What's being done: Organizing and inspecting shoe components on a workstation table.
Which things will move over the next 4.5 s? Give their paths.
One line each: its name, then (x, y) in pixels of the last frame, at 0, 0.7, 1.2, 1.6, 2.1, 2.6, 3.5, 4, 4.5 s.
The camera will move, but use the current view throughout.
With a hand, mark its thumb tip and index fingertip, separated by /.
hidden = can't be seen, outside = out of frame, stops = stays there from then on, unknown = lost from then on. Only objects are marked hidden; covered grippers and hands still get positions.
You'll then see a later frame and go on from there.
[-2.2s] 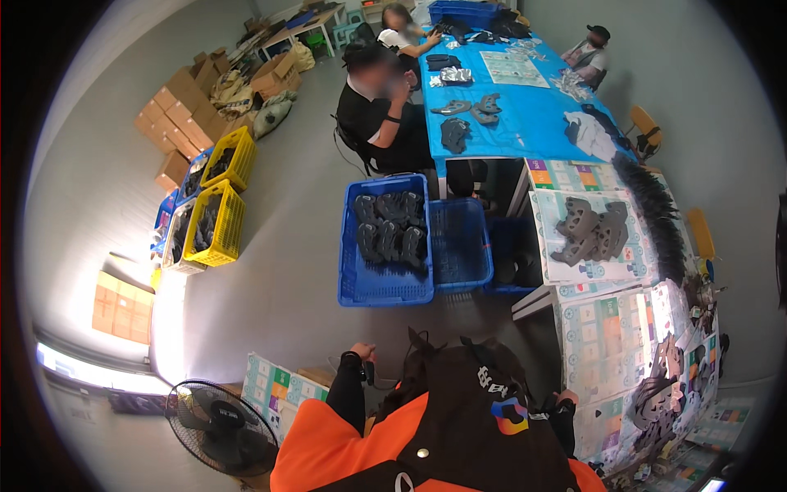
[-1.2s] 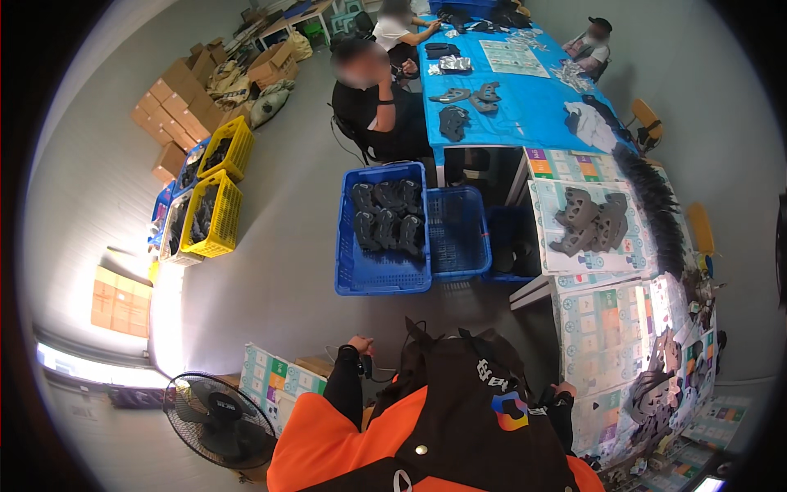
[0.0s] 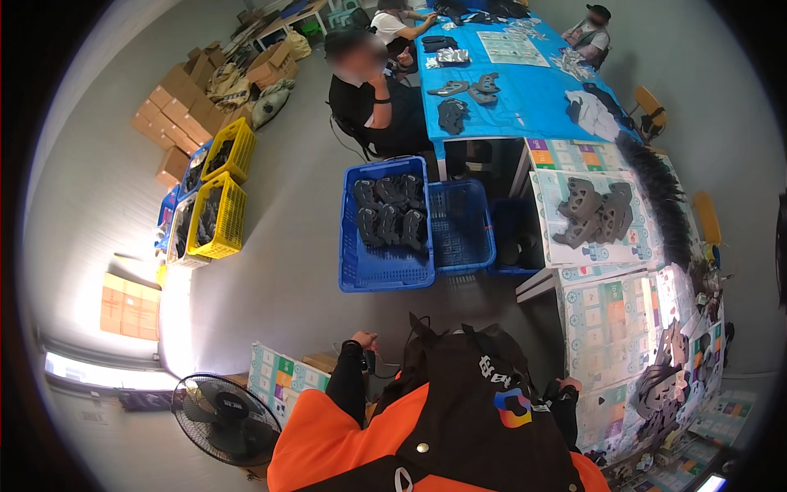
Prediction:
left hand: (377, 334)/(376, 335) (377, 332)/(377, 336) (374, 332)/(376, 338) (378, 330)/(377, 336) (359, 316)/(357, 318) (238, 271)/(224, 263) (263, 271)/(234, 234) (358, 399)/(353, 370) (556, 442)/(579, 398)
right hand: (555, 379)/(564, 387) (554, 378)/(564, 386) (552, 378)/(562, 387) (555, 378)/(564, 386) (550, 380)/(562, 380) (574, 294)/(588, 254) (379, 390)/(373, 332) (446, 442)/(432, 391) (543, 465)/(530, 445)

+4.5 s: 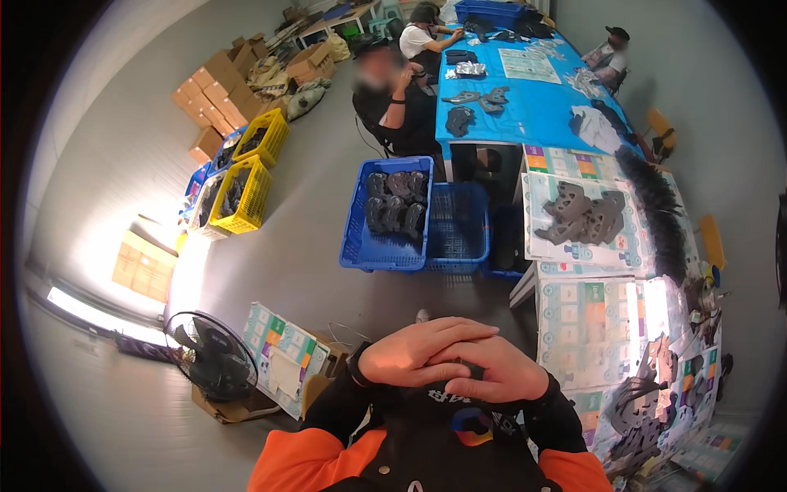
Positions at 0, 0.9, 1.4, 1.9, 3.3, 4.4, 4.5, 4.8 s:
left hand: (464, 369)/(489, 323) (443, 347)/(435, 336) (255, 283)/(237, 271) (293, 285)/(285, 266) (442, 320)/(443, 325) (417, 326)/(439, 297) (414, 329)/(435, 302) (449, 364)/(447, 350)
right hand: (447, 390)/(435, 363) (458, 369)/(441, 344) (663, 460)/(650, 484) (644, 471)/(626, 485) (454, 366)/(442, 333) (395, 368)/(383, 275) (395, 370)/(377, 267) (401, 441)/(378, 420)

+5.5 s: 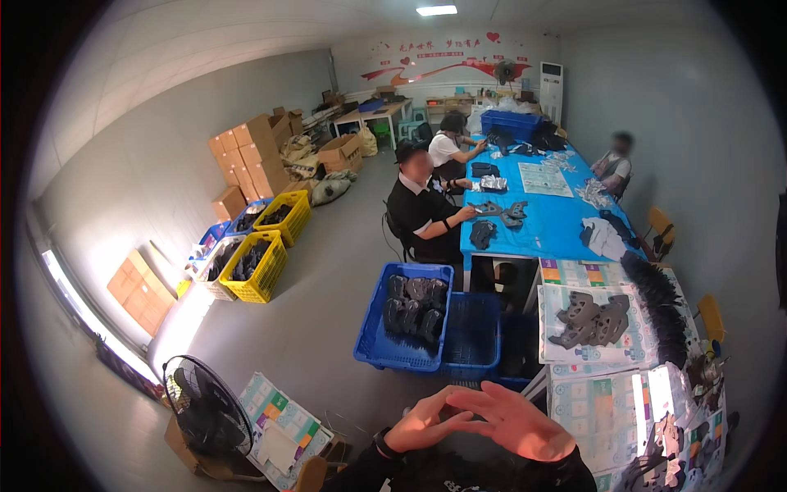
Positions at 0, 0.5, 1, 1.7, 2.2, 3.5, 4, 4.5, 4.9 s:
left hand: (467, 420)/(472, 395) (461, 427)/(473, 375) (443, 410)/(453, 377) (461, 371)/(468, 368) (398, 286)/(406, 289) (406, 289)/(415, 319) (400, 297)/(417, 323) (392, 290)/(411, 306) (499, 327)/(511, 319)
right hand: (554, 453)/(488, 378) outside/(543, 401) (676, 451)/(645, 470) (530, 449)/(522, 394) (469, 365)/(454, 366) (590, 323)/(591, 324) unknown

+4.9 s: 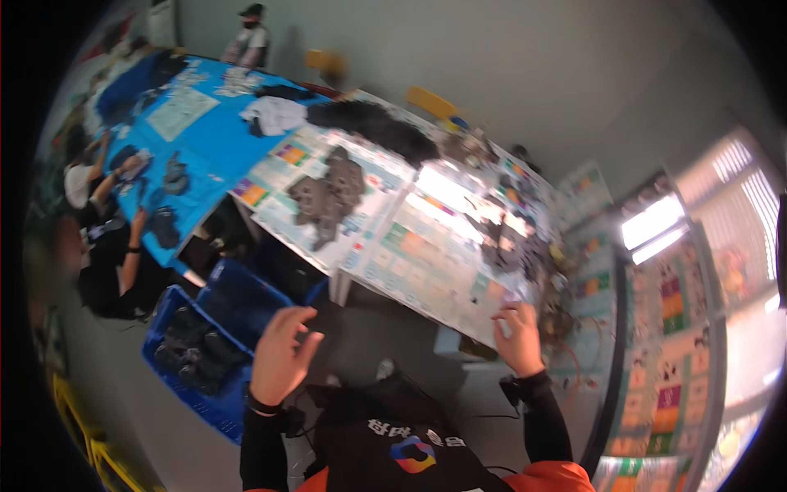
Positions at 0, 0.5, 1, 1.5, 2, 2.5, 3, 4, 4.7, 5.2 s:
gray perforated shoe upper piece: hidden hidden hidden hidden hidden (490, 304) (476, 317) (483, 307) stops
glue spray gun with hose: hidden (533, 321) (533, 321) (533, 321) (533, 321) (533, 321) (533, 321) (548, 299) (524, 282) (516, 282)
left hand: (313, 334)/(311, 313) (318, 321)/(315, 319) (241, 407)/(219, 434) (627, 445)/(608, 403) outside/(631, 458) (467, 307)/(463, 310) (464, 320)/(465, 314) (463, 313)/(451, 307) (465, 313)/(458, 309) (465, 314)/(460, 310)
right hand: (500, 324)/(500, 318) (504, 335)/(505, 334) (426, 262)/(418, 262) (474, 261)/(471, 258) (524, 240)/(523, 233) (519, 293)/(517, 286) (530, 358)/(537, 346) (525, 344)/(532, 335) (503, 329)/(500, 325) (497, 328)/(494, 325)

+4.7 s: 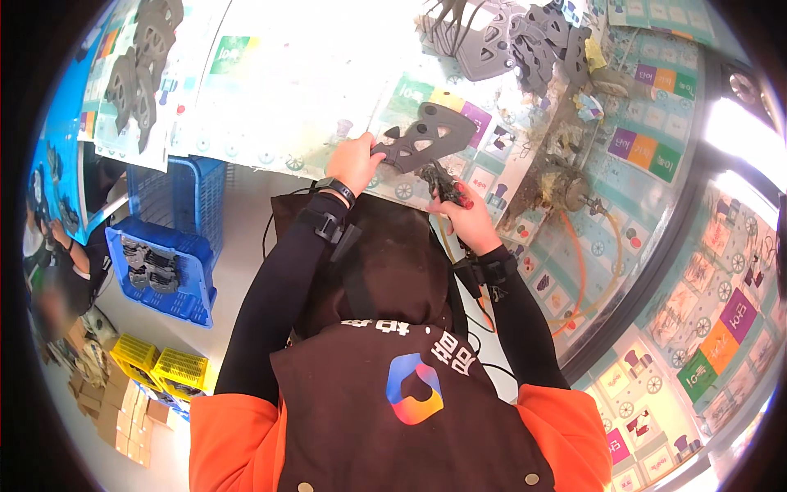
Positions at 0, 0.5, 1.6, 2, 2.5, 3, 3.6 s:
glue spray gun with hose: (444, 184) (427, 174) (471, 166) (493, 158) (502, 147) (476, 149) (457, 154)
right hand: (440, 204)/(437, 191) (431, 198)/(428, 187) (453, 192)/(452, 180) (466, 183)/(465, 171) (472, 178)/(473, 166) (461, 179)/(461, 169) (449, 184)/(449, 170)

